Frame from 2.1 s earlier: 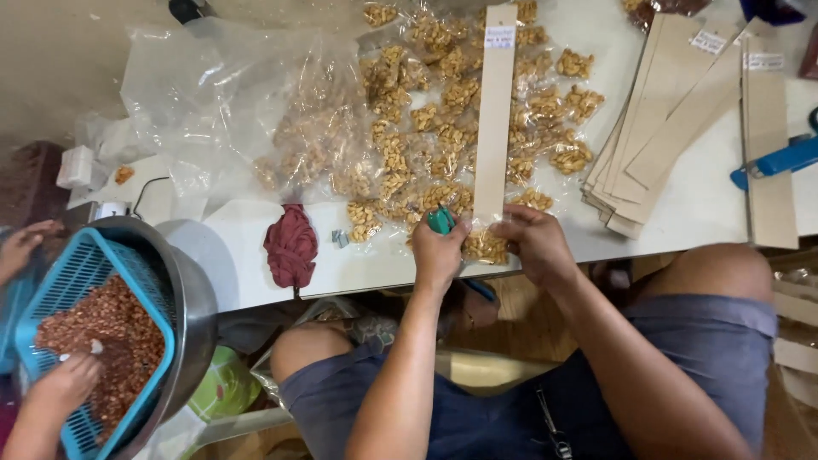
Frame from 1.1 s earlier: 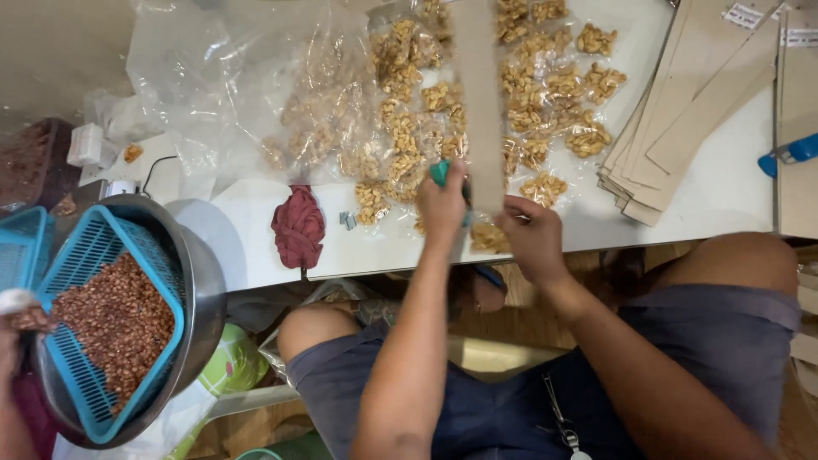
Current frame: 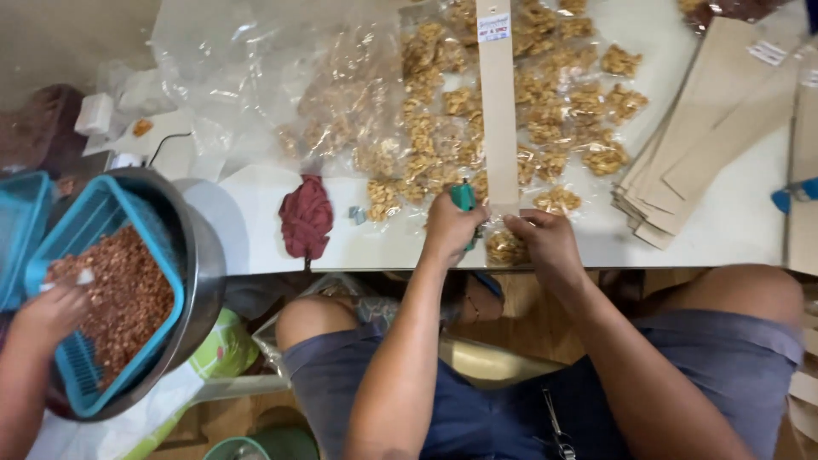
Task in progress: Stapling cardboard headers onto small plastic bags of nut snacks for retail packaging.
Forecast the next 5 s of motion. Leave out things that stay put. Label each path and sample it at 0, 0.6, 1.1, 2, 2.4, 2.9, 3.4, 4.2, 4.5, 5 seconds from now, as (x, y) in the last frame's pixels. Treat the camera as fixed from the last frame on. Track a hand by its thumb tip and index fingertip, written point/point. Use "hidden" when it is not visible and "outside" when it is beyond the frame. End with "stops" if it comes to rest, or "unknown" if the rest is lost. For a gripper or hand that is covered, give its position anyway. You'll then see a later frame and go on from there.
green stapler: (464, 201) (453, 199) (466, 198) (462, 219) (475, 221) (479, 178) (451, 165) (476, 191) (488, 170) (450, 178)
labeled cardboard strip: (498, 109) (474, 118) (465, 116) (522, 133) (524, 122) (497, 111) (520, 146) (523, 136) (504, 134) (527, 129)
small bag of nuts: (505, 247) (497, 256) (495, 255) (514, 245) (515, 257) (500, 257) (519, 258) (522, 268) (520, 266) (524, 240)
small bag of nuts: hidden (433, 225) (433, 225) (479, 208) (515, 228) (501, 238) (522, 232) (524, 249) hidden hidden
small bag of nuts: hidden hidden hidden hidden hidden hidden (505, 183) (520, 223) (516, 231) hidden
left hand: (486, 209)/(477, 202) (455, 165)/(462, 183) (467, 162)/(477, 180) (472, 229)/(462, 203) (493, 227)/(490, 216) (486, 148)/(497, 160) (485, 181)/(474, 167) (498, 191)/(487, 189) (494, 132)/(504, 151) (467, 175)/(454, 173)
right hand: (500, 217)/(505, 218) (491, 227)/(500, 218) (494, 228)/(497, 221) (527, 203)/(526, 200) (521, 203)/(525, 212) (508, 214)/(511, 209) (537, 159)/(532, 167) (517, 196)/(523, 198) (513, 204)/(516, 201) (519, 177)/(551, 148)

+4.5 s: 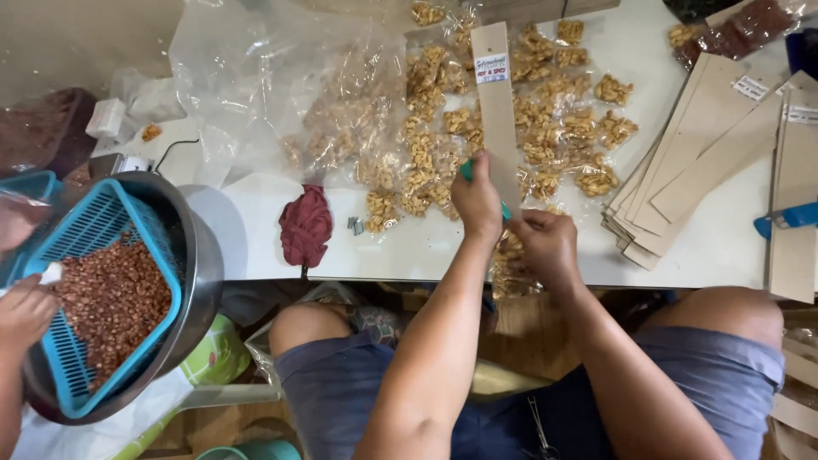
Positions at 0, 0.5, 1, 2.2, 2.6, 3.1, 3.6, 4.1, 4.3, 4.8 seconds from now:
green stapler: (483, 187) (446, 193) (458, 255) (500, 221) (496, 225) (509, 227) (493, 263) (472, 189) (464, 174) (485, 189)
labeled cardboard strip: (500, 153) (522, 150) (520, 151) (520, 151) (520, 151) (520, 151) (520, 151) (513, 139) (528, 142) (534, 143)
small bag of nuts: (511, 281) (515, 255) hidden hidden hidden hidden hidden (529, 260) (531, 264) (528, 267)
small bag of nuts: (509, 247) hidden hidden hidden hidden hidden hidden (519, 221) (531, 232) hidden
small bag of nuts: hidden hidden hidden hidden hidden hidden hidden hidden (496, 199) (524, 227)
strip of staples: hidden hidden (354, 225) (492, 268) (492, 273) hidden hidden hidden hidden hidden
left hand: (490, 151)/(499, 169) (463, 190)/(451, 189) (348, 218)/(348, 212) (488, 271)/(490, 264) (487, 274)/(490, 269) (511, 279)/(504, 271) (512, 271)/(514, 260) (506, 199)/(486, 193) (489, 184)/(471, 173) (516, 202)/(500, 195)
right hand: (506, 221)/(509, 217) (513, 194)/(544, 169) (450, 261)/(457, 237) (495, 223)/(514, 200) (489, 227)/(509, 204) (512, 217)/(514, 211) (508, 204)/(509, 202) (529, 195)/(535, 192) (552, 186)/(544, 200) (526, 200)/(539, 213)

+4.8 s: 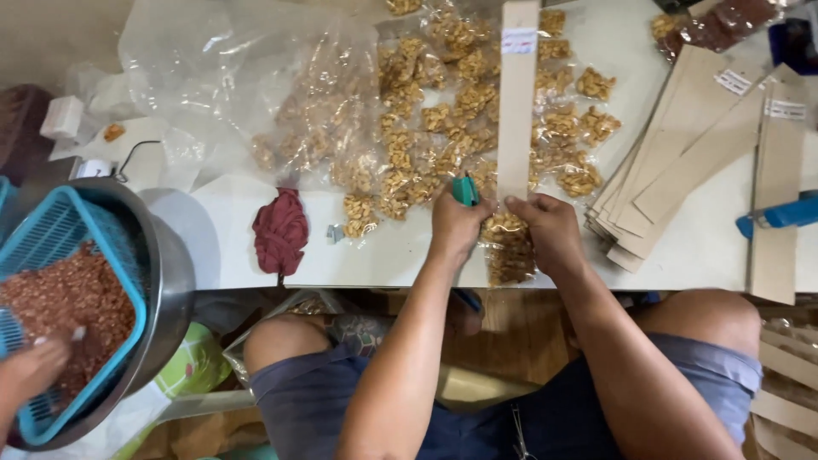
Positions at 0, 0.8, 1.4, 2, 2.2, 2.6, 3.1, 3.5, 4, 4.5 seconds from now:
green stapler: (465, 192) (470, 177) (459, 171) (473, 162) (460, 147) (436, 142) (460, 145) (458, 156) (517, 216) (467, 157)
labeled cardboard strip: (514, 143) (489, 141) (499, 162) (498, 150) (500, 164) (499, 180) (511, 173) (508, 181) (516, 187) (517, 183)
small bag of nuts: (511, 271) (508, 273) (504, 284) (509, 285) (496, 292) (499, 294) (503, 293) (504, 302) (506, 308) (509, 299)
small bag of nuts: (506, 230) (501, 238) (502, 250) hidden hidden hidden hidden hidden hidden hidden
small bag of nuts: hidden hidden hidden hidden hidden (482, 185) (501, 211) (496, 216) hidden hidden
left hand: (497, 205)/(481, 197) (481, 143)/(492, 155) (486, 191)/(477, 170) (478, 129)/(486, 140) (489, 146)/(478, 161) (468, 158)/(450, 140) (476, 119)/(480, 130) (483, 155)/(465, 150) (513, 227)/(519, 198) (501, 164)/(484, 163)
right hand: (507, 202)/(521, 215) (500, 211)/(508, 205) (548, 167)/(507, 191) (501, 194)/(505, 194) (500, 197)/(508, 196) (539, 154)/(505, 183) (518, 184)/(515, 192) (511, 194)/(511, 189) (526, 167)/(519, 188) (511, 177)/(521, 180)

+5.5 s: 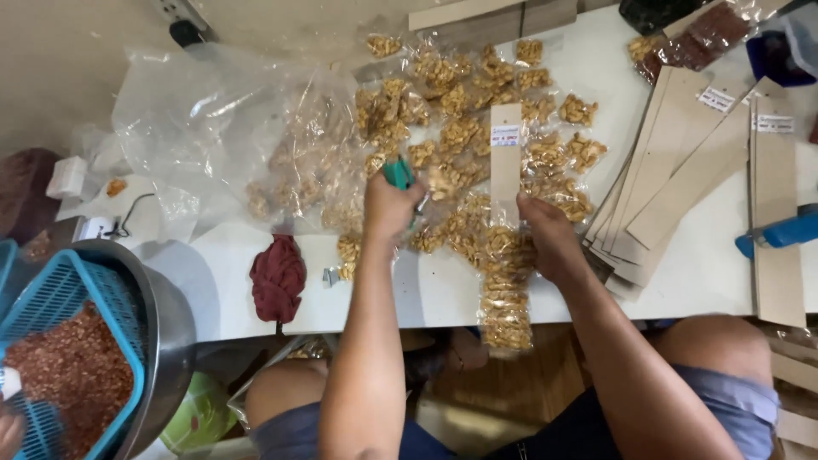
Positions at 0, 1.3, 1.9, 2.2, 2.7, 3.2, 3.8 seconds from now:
green stapler: (399, 178) (458, 186) (476, 179) (471, 203) (487, 175) (495, 156) (381, 204)
labeled cardboard strip: (505, 226) (502, 227) (499, 232) (519, 231) (523, 229) (515, 235) (510, 245)
small bag of nuts: (507, 336) (502, 339) (504, 344) (502, 343) (507, 346) (509, 347) (504, 359)
left hand: (425, 192)/(415, 182) (492, 195)/(473, 182) (486, 137)/(496, 156) (486, 221)/(468, 190) (520, 196)/(508, 180) (502, 112)/(513, 139) (378, 220)/(373, 212)
right hand: (509, 189)/(510, 198) (504, 220)/(508, 199) (502, 208)/(505, 202) (525, 209)/(530, 202) (533, 177)/(530, 184) (520, 194)/(523, 186) (519, 205)/(527, 183)

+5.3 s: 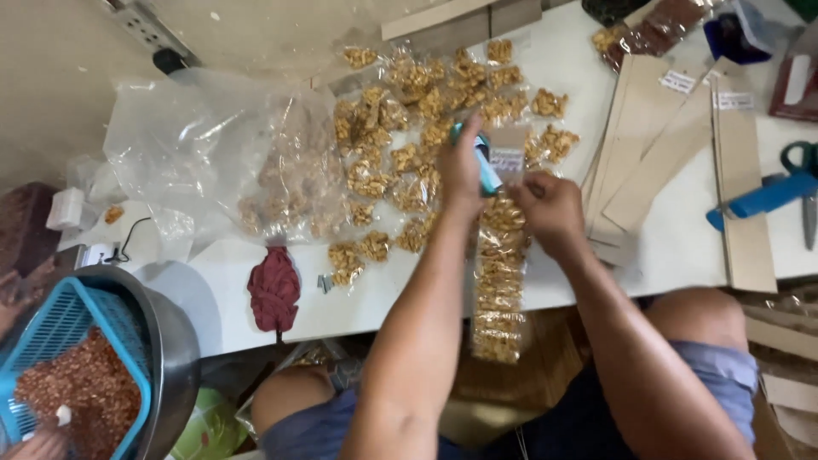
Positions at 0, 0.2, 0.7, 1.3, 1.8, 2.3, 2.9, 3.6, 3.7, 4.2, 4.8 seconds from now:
green stapler: (478, 158) (432, 256) (399, 334) (422, 344) (448, 351) (464, 299) (421, 250) (425, 240) (425, 242) (422, 232) (374, 247)
labeled cardboard strip: (502, 238) (530, 237) outside hidden hidden hidden hidden hidden hidden hidden hidden
labeled cardboard strip: hidden hidden hidden (658, 163) (658, 163) (650, 162) (507, 138) (459, 146) (468, 151) (445, 150) (459, 194)
small bag of nuts: (496, 345) (510, 332) (710, 258) hidden hidden hidden hidden hidden hidden hidden hidden
small bag of nuts: hidden hidden (503, 260) (503, 260) (503, 260) (503, 260) (461, 263) (468, 278) (470, 280) (465, 285) (467, 290)
small bag of nuts: (374, 245) (374, 245) (374, 245) (374, 245) (374, 245) (374, 245) (374, 245) (374, 245) (374, 245) (374, 245) (412, 234)
left hand: (487, 114)/(495, 135) (443, 224)/(450, 242) (407, 310)/(415, 320) (436, 325)/(435, 337) (466, 357)/(456, 320) (475, 303)/(464, 289) (452, 258)/(440, 246) (456, 249)/(436, 237) (456, 250)/(437, 239) (431, 211)/(434, 222) (396, 259)/(386, 252)
right hand: (509, 184)/(509, 186) (524, 203)/(534, 205) outside (752, 351)/(751, 360) (775, 237)/(775, 255) (604, 209)/(629, 233) (512, 229)/(525, 231) (470, 263)/(474, 236) (470, 263)/(476, 234) (464, 265)/(471, 237) (468, 258)/(469, 261)

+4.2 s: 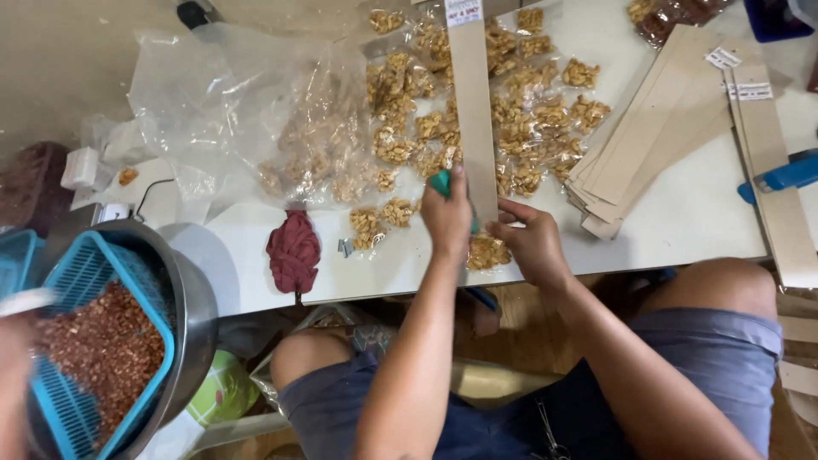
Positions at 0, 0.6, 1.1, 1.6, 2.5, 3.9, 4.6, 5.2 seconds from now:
green stapler: (450, 193) (397, 209) (449, 243) (443, 197) (458, 218) (463, 180) (476, 203) (473, 164)
labeled cardboard strip: (474, 112) (485, 159) (499, 128) (463, 117) (497, 144) (481, 129) (534, 145) (523, 144)
small bag of nuts: (487, 252) (489, 257) (491, 260) (484, 254) (489, 258) (488, 264) (514, 261) (506, 267)
small bag of nuts: (397, 212) (433, 200) (489, 242) (483, 237) hidden hidden hidden hidden
left hand: (461, 171)/(461, 184) (419, 223)/(408, 216) (472, 245)/(465, 243) (441, 166)/(454, 181) (480, 235)/(475, 225) (474, 152)/(478, 158) (495, 205)/(494, 195) (502, 162)/(490, 170)
right hand: (489, 229)/(496, 203) (493, 223)/(493, 226) (493, 221)/(492, 225) (484, 221)/(487, 220) (514, 179)/(493, 194) (494, 216)/(500, 208) (526, 185)/(529, 189) (514, 186)/(513, 188)

